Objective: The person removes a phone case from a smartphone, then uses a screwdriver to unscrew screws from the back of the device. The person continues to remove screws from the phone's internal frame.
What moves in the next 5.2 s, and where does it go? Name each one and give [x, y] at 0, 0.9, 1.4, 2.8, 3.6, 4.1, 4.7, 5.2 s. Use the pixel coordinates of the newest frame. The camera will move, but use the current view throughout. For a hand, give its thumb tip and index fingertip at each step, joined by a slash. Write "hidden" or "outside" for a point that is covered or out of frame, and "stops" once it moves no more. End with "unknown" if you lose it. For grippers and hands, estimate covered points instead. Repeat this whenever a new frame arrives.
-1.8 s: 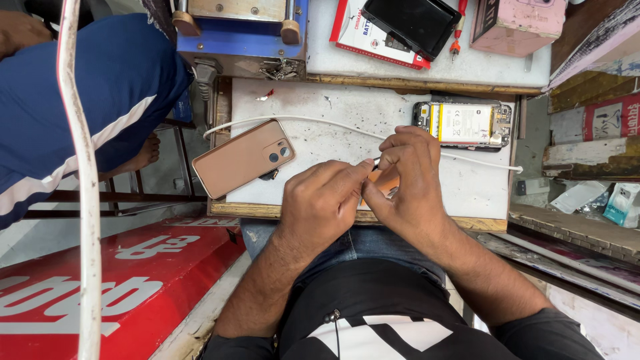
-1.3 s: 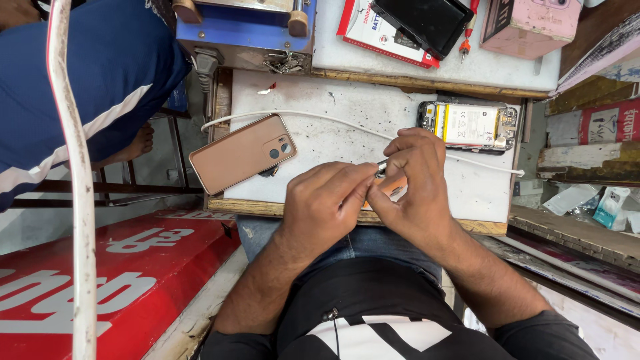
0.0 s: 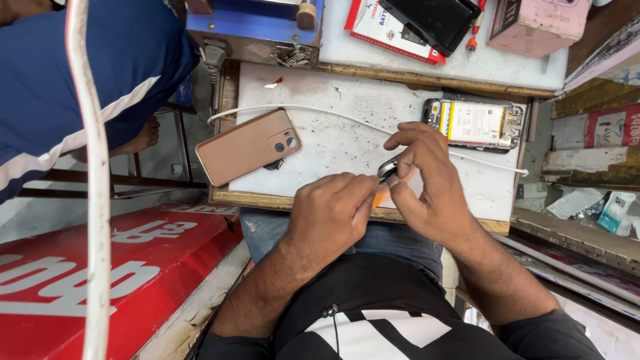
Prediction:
smartphone body with yellow-edged battery and green sticker: [386, 172] [405, 182] [418, 176] [421, 172] [429, 187] [415, 186] [397, 186] [385, 183]
orange phone back cover with grey inside: [386, 184] [409, 184] [422, 179] [427, 173] [439, 191] [434, 176] stops
left hand: [370, 195]/[372, 184] [382, 195]/[383, 186] [394, 191]/[395, 178] [419, 207]/[426, 124] [425, 222]/[446, 153] [419, 219]/[420, 151] [409, 219]/[394, 157] [399, 216]/[373, 158]
right hand: [397, 180]/[406, 173] [424, 173]/[437, 169] [439, 173]/[450, 168] [433, 169]/[435, 147] [445, 156]/[443, 138] [436, 188]/[427, 132] [445, 178]/[433, 123] [452, 171]/[444, 121]

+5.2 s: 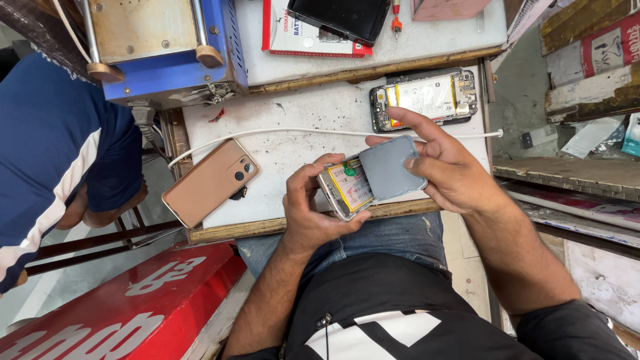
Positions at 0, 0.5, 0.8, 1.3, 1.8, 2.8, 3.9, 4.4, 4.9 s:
smartphone body with yellow-edged battery and green sticker: [347, 187] [364, 205] [362, 198] [352, 188] [348, 189] [342, 190] [306, 195] hidden hidden
orange phone back cover with grey inside: [392, 168] [379, 186] [387, 178] [402, 156] [405, 150] [377, 165] [345, 195] [358, 165] [363, 148]
left hand: [371, 214]/[325, 167] [390, 225]/[354, 183] [386, 223]/[349, 177] [379, 218]/[333, 166] [370, 217]/[326, 171] [358, 229]/[322, 174] [286, 227]/[304, 184] [278, 185]/[269, 144] [370, 177]/[338, 123]
right hand: [408, 159]/[390, 110] [383, 212]/[370, 161] [382, 186]/[387, 191] [405, 162]/[393, 153] [404, 156]/[393, 144] [379, 184]/[370, 155] [357, 206]/[401, 165] [378, 174]/[403, 122] [374, 165]/[388, 113]

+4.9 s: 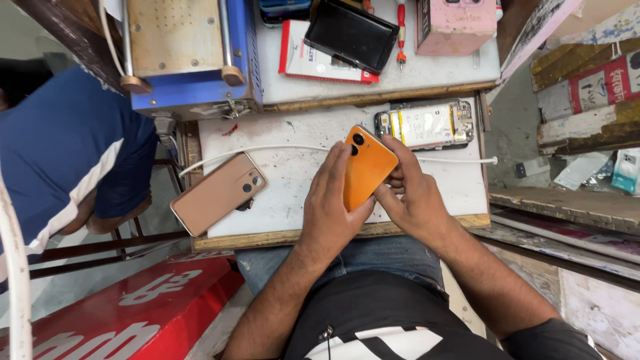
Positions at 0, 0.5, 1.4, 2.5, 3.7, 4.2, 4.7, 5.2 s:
smartphone body with yellow-edged battery and green sticker: hidden hidden hidden hidden [394, 181] [378, 186] [366, 180] [361, 178]
orange phone back cover with grey inside: [366, 170] [368, 168] [382, 167] [383, 167] [377, 172] [366, 169] [338, 158] [321, 162]
left hand: [372, 198]/[344, 145] [379, 198]/[339, 143] [385, 197]/[361, 158] [383, 193]/[358, 150] [377, 188]/[361, 152] [364, 180]/[361, 151] [339, 165]/[345, 153] [343, 150]/[340, 136]
right hand: [376, 187]/[391, 139] [387, 174]/[402, 133] [414, 164]/[405, 134] [406, 156]/[405, 135] [390, 159]/[384, 137] [393, 159]/[381, 138] [391, 156]/[377, 136] [404, 139]/[372, 127]

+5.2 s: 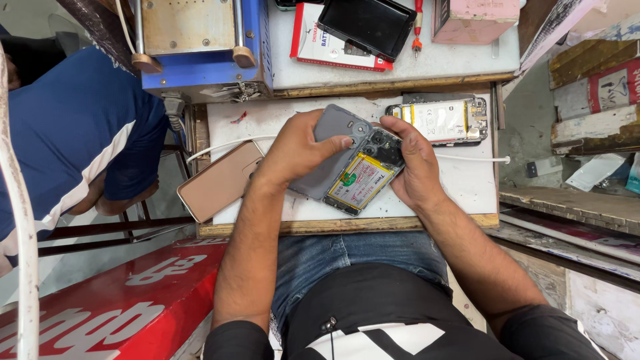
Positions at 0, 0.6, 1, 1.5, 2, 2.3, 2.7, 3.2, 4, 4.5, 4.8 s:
smartphone body with yellow-edged battery and green sticker: [368, 170] [375, 164] [370, 170] [360, 176] [361, 182] [344, 172] [342, 168] [337, 168] stops
orange phone back cover with grey inside: [328, 152] [222, 173] [247, 177] [232, 173] [223, 179] stops
small red screwdriver: [418, 22] [418, 22] [418, 22] [418, 22] [418, 22] [418, 22] [418, 22] [436, 42] [253, 189] [275, 188] [285, 186]
left hand: [351, 141]/[348, 127] [231, 169]/[216, 143] [254, 192]/[228, 144] [242, 202]/[205, 156] [339, 218]/[346, 170] [316, 197]/[332, 153] [322, 183]/[312, 141] [290, 179]/[287, 166] [256, 185]/[233, 171] [283, 189]/[275, 175] [290, 191]/[279, 182]
right hand: [414, 132]/[382, 119] [419, 122]/[402, 116] [403, 135]/[397, 119] [392, 141]/[388, 131] [404, 168]/[388, 152] [392, 172]/[385, 154] [418, 69]/[429, 47] [443, 69]/[442, 61] [336, 199]/[329, 165] [338, 196]/[333, 157] [337, 194]/[329, 157]

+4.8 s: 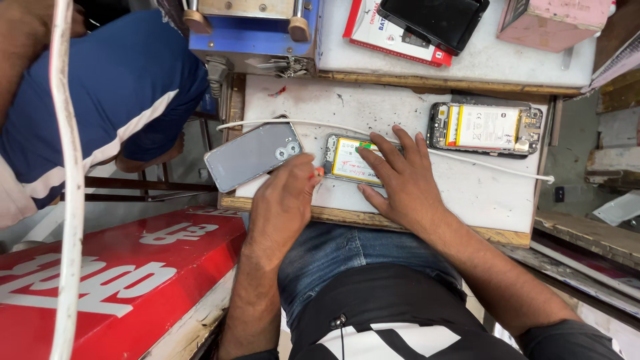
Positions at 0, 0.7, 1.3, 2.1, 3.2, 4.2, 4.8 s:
small red screwdriver: [316, 172] [307, 173] [302, 174] hidden [301, 166] hidden hidden
left hand: [318, 178]/[309, 166] [318, 172]/[307, 163] [312, 175]/[301, 164] [319, 173]/[323, 162] [311, 165]/[292, 153] [311, 180]/[320, 165] [320, 167]/[321, 158]
right hand: [363, 188]/[361, 149] [338, 218]/[331, 189] [339, 217]/[333, 192] [340, 214]/[334, 192] [345, 208]/[338, 188] [345, 185]/[339, 173] [344, 184]/[338, 171]

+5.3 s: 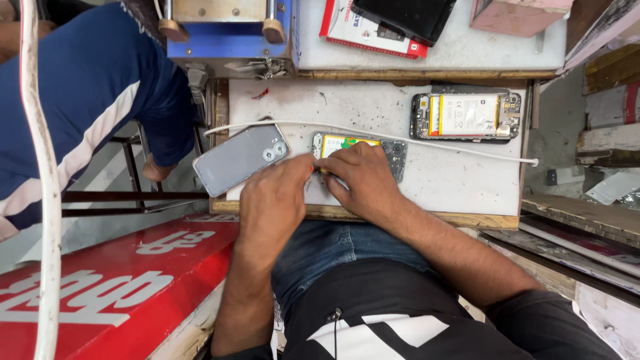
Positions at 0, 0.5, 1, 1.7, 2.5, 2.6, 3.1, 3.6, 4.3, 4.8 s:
left hand: [307, 166]/[309, 153] [298, 168]/[285, 152] [301, 169]/[288, 155] [298, 172]/[287, 154] [303, 172]/[292, 155] [302, 173]/[289, 154] [302, 173]/[287, 155] [302, 172]/[286, 155] [312, 171]/[307, 159] [306, 168]/[306, 163]

